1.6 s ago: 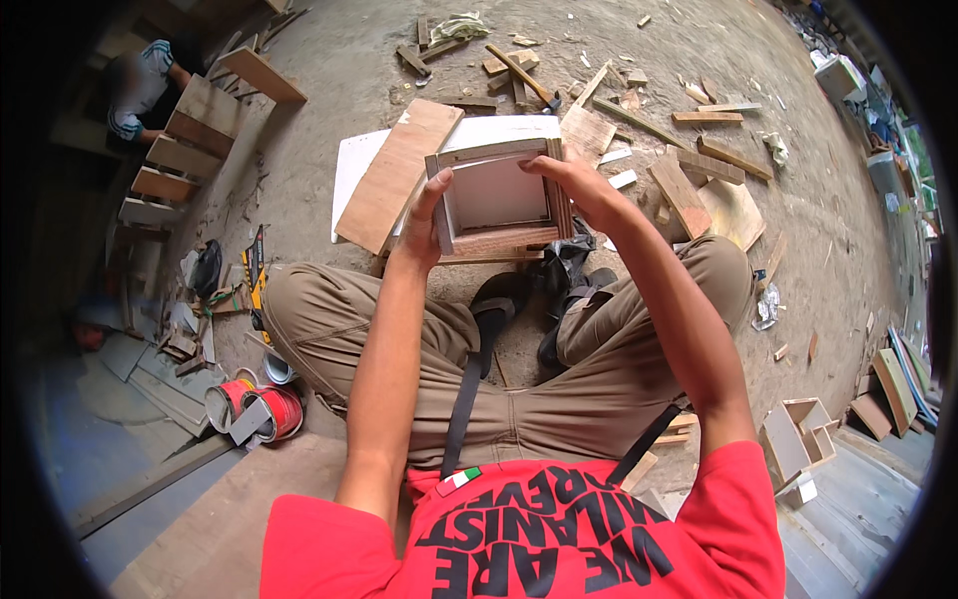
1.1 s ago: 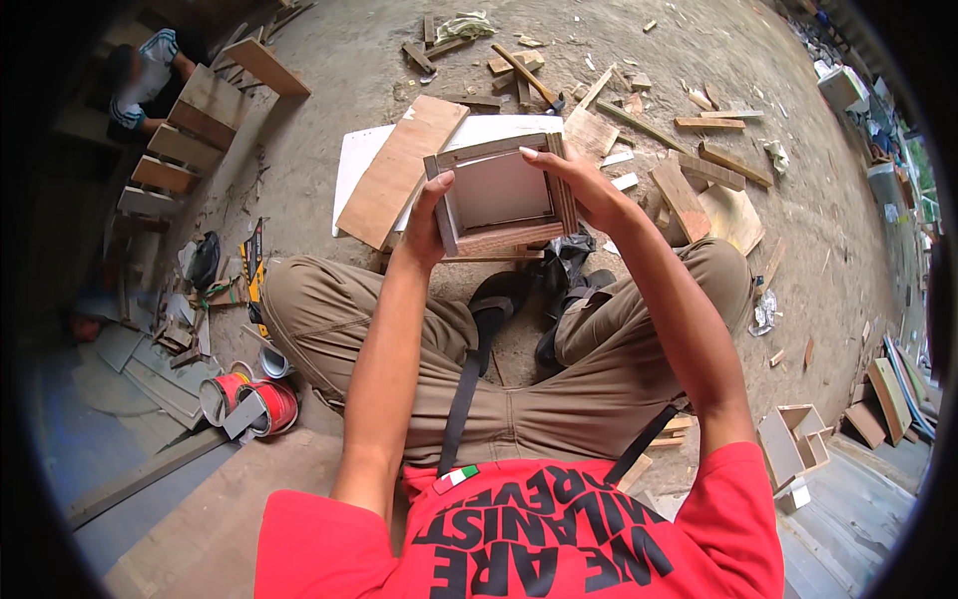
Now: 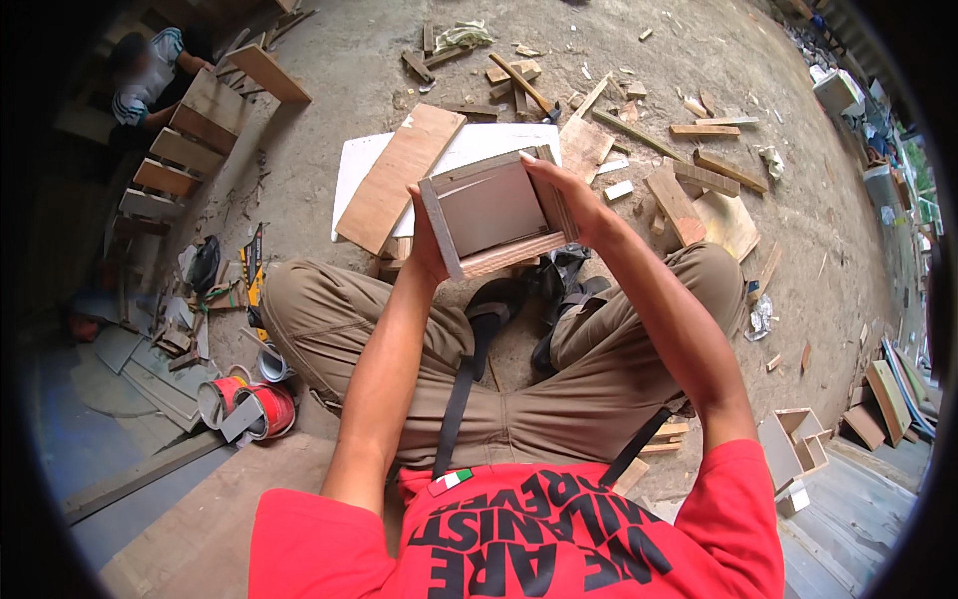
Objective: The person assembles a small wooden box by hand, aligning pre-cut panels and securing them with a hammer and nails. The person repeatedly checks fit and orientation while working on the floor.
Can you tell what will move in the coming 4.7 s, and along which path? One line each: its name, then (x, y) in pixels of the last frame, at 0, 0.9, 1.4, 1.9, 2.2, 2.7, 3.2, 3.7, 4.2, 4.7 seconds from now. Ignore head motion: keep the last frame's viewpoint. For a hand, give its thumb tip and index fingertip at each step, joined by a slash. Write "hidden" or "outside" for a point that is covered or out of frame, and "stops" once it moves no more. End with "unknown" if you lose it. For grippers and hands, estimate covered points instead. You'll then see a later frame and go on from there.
small wooden box: (497, 213) (497, 216) (502, 217) (504, 199) (489, 195) (490, 191) (501, 192) (489, 188) stops
white square panel: (493, 210) (491, 213) (493, 211) (471, 200) (483, 180) (482, 173) (513, 156) (488, 168) stops
left hand: (408, 185)/(478, 176) (404, 196)/(475, 178) (407, 201)/(467, 175) (402, 178)/(461, 163) (413, 178)/(463, 169) (425, 163)/(468, 164) (433, 150)/(448, 174) (472, 181)/(437, 136) (478, 208)/(457, 143) (477, 208)/(453, 145)
right hand: (528, 161)/(510, 175) (529, 157)/(509, 173) (538, 160)/(508, 170) (538, 148)/(520, 174) (521, 150)/(538, 134) (494, 162)/(496, 156) (551, 143)/(544, 151) (524, 163)/(529, 153) (544, 142)/(544, 120) (525, 184)/(514, 150)

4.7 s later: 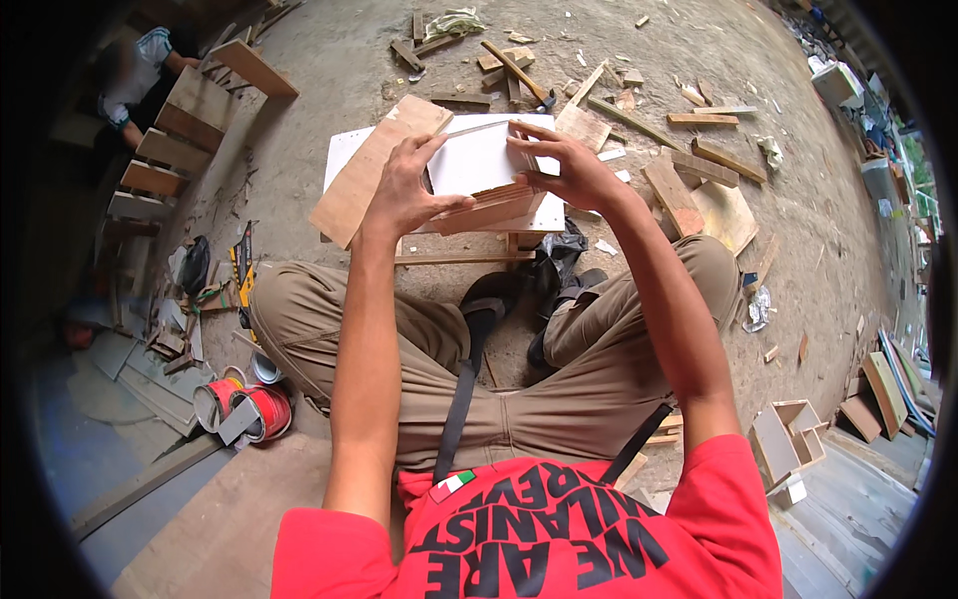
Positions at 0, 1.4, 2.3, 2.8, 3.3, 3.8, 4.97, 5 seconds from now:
claw hammer with wooden handle: (519, 75) (519, 75) (514, 73) (595, 60) (683, 184) (641, 302) (573, 240) (572, 239)
left hand: (471, 204)/(444, 138) (515, 186)/(489, 122) (531, 211)/(502, 145) (529, 192)/(496, 134) (549, 166)/(512, 115) (560, 186)/(514, 115) (493, 202)/(467, 138) (490, 199)/(466, 139)
right hand: (520, 179)/(508, 143) (603, 203)/(600, 214) (529, 104)/(538, 92) (575, 80)/(587, 75) (685, 181)/(666, 164) (649, 259)/(633, 250) (557, 248)/(556, 216) (556, 248)/(556, 218)

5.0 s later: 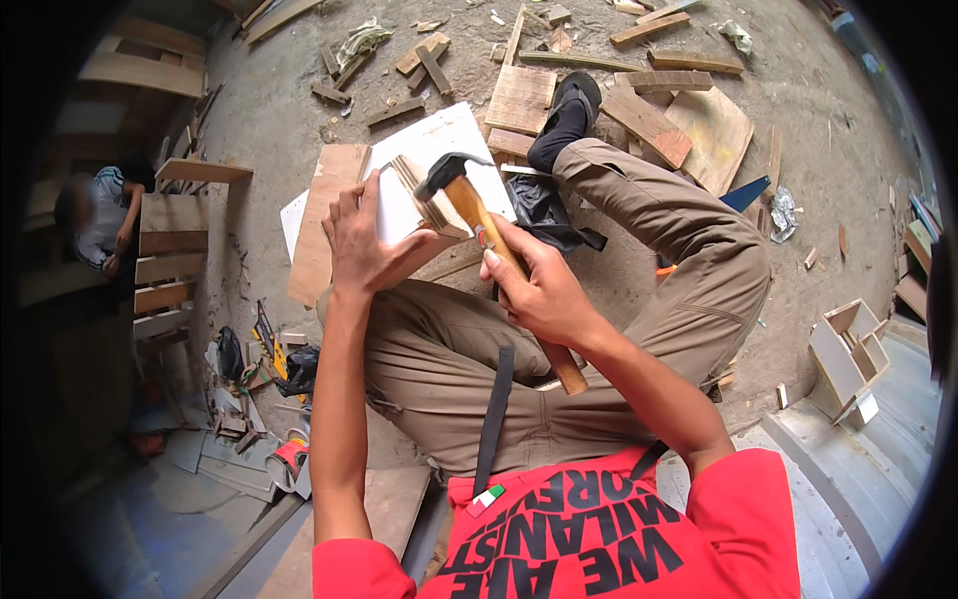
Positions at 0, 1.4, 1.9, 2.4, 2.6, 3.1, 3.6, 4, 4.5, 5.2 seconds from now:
small wooden box: (407, 213) (381, 231) (377, 234) (378, 232) (374, 232) (366, 234) (367, 237) (370, 235) stops
white square panel: (392, 208) (374, 221) (373, 224) (371, 225) (368, 226) (360, 231) stops
claw hammer with wooden handle: (491, 252) (230, 334) (177, 365) (176, 379) (131, 426) (110, 464) (117, 487) (124, 485) (129, 503) (136, 498)
left hand: (425, 222)/(378, 173) (374, 156)/(380, 173) (375, 159)/(377, 182) (377, 154)/(382, 179) (367, 165)/(365, 187) (371, 162)/(368, 183) (371, 164)/(366, 183) (369, 170)/(367, 181) (319, 170)/(341, 167) (315, 214)/(363, 183)
right hand: (493, 257)/(490, 219) (454, 234)/(443, 172) (462, 236)/(444, 180) (458, 238)/(441, 180) (449, 226)/(428, 174) (439, 233)/(420, 185) (429, 232)/(411, 190) (427, 227)/(408, 186) (414, 237)/(391, 196) (406, 251)/(375, 212)

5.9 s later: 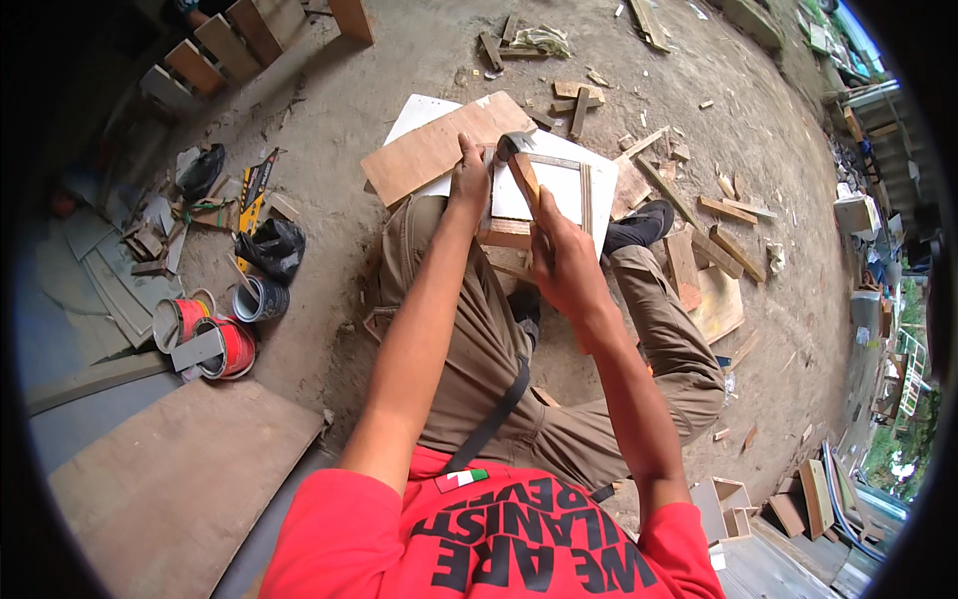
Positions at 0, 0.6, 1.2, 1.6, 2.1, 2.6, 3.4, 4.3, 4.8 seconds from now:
small wooden box: (536, 201) (531, 200) (548, 209) (577, 207) (572, 185) (573, 187) (576, 186) (581, 201) (571, 197)
white square panel: (539, 190) (527, 192) (545, 206) (572, 227) (561, 215) (554, 213) (563, 214) (573, 234) (554, 230)
claw hammer with wooden handle: (533, 195) (545, 205) (614, 270) (606, 257) (628, 238) (588, 231) (623, 237) (627, 270) (627, 274)
left hand: (460, 132)/(502, 150) (477, 131)/(497, 145) (485, 137)/(504, 155) (499, 142)/(534, 168) (478, 131)/(507, 125) (490, 132)/(525, 130) (474, 192)/(516, 203) (557, 179)/(540, 172) (540, 165)/(525, 150)
right hand: (540, 234)/(545, 190) (551, 253)/(559, 203) (599, 250)/(605, 255) (588, 241)/(601, 233) (614, 239)/(629, 225) (584, 265)/(603, 232) (606, 210)/(615, 226) (616, 245)/(622, 247) (621, 258)/(621, 259)

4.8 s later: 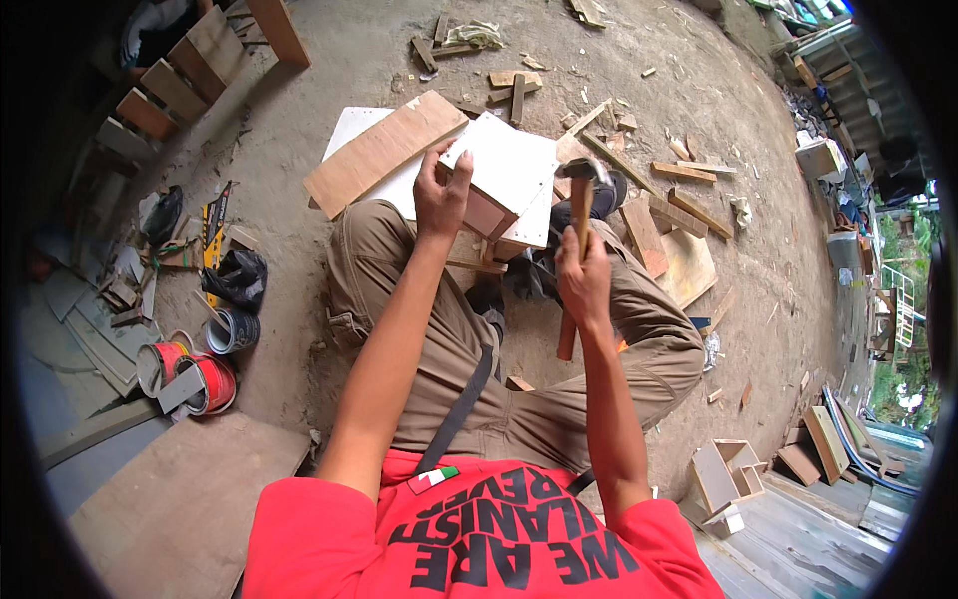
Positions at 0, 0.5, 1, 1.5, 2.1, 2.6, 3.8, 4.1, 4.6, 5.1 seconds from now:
small wooden box: (494, 177) (497, 176) (493, 175) (501, 171) (497, 160) (508, 168) (487, 190) (478, 169) (474, 150) (469, 151)
white square panel: (482, 211) (484, 209) (477, 202) (481, 199) (481, 183) (496, 197) (488, 190) (479, 181) (470, 181) (483, 188)
claw hammer with wooden handle: (576, 247) (560, 247) (518, 208) (489, 180) (522, 195) (573, 217) (592, 187) (587, 186) (565, 204) (558, 266)
left hand: (468, 153)/(455, 142) (468, 151)/(461, 143) (521, 235)/(441, 156) (520, 220)/(452, 156) (517, 212)/(456, 140) (440, 152)/(461, 156) (436, 136)/(486, 154) (418, 137)/(461, 136) (440, 138)/(430, 121) (526, 154)/(511, 109)
right hand: (567, 232)/(569, 233) (559, 286)/(565, 264) (543, 235)/(550, 226) (513, 207)/(527, 207) (539, 222)/(553, 226) (558, 195)/(553, 197) (563, 157)/(560, 160) (554, 159)/(552, 160) (543, 185)/(537, 183) (544, 275)/(553, 277)

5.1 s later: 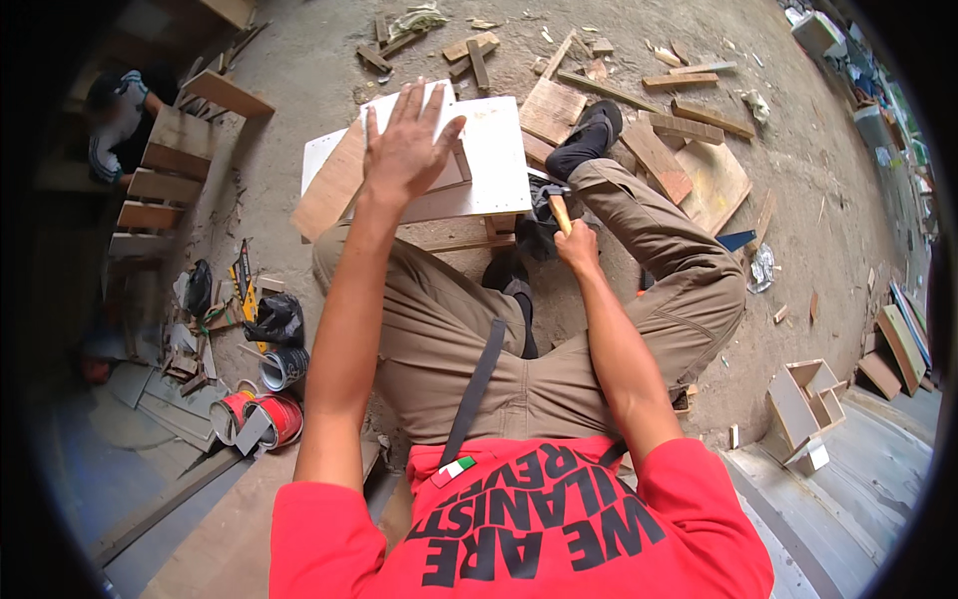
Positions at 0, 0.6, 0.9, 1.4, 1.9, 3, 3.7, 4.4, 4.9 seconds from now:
claw hammer with wooden handle: (563, 219) (580, 223) (580, 223) (580, 222) (580, 222) hidden (569, 247) (540, 253) (567, 245)
small metal nails: hidden hidden hidden hidden (548, 194) (536, 202) (505, 215) (462, 152) (440, 123)
left hand: (463, 123)/(437, 86) (447, 131)/(430, 93) (441, 131)/(427, 95) (437, 138)/(427, 100) (440, 132)/(426, 96) (525, 191)/(529, 186) (504, 201)/(509, 207) (454, 151)/(462, 148) (439, 123)/(438, 117)
right hand: (559, 231)/(571, 230) (571, 242)/(583, 241) (549, 199)/(557, 192) (525, 189)/(530, 193) (539, 189)/(542, 195) (552, 187)/(543, 189) (558, 279)/(569, 273) (516, 269)/(523, 284) (552, 246)/(558, 264)

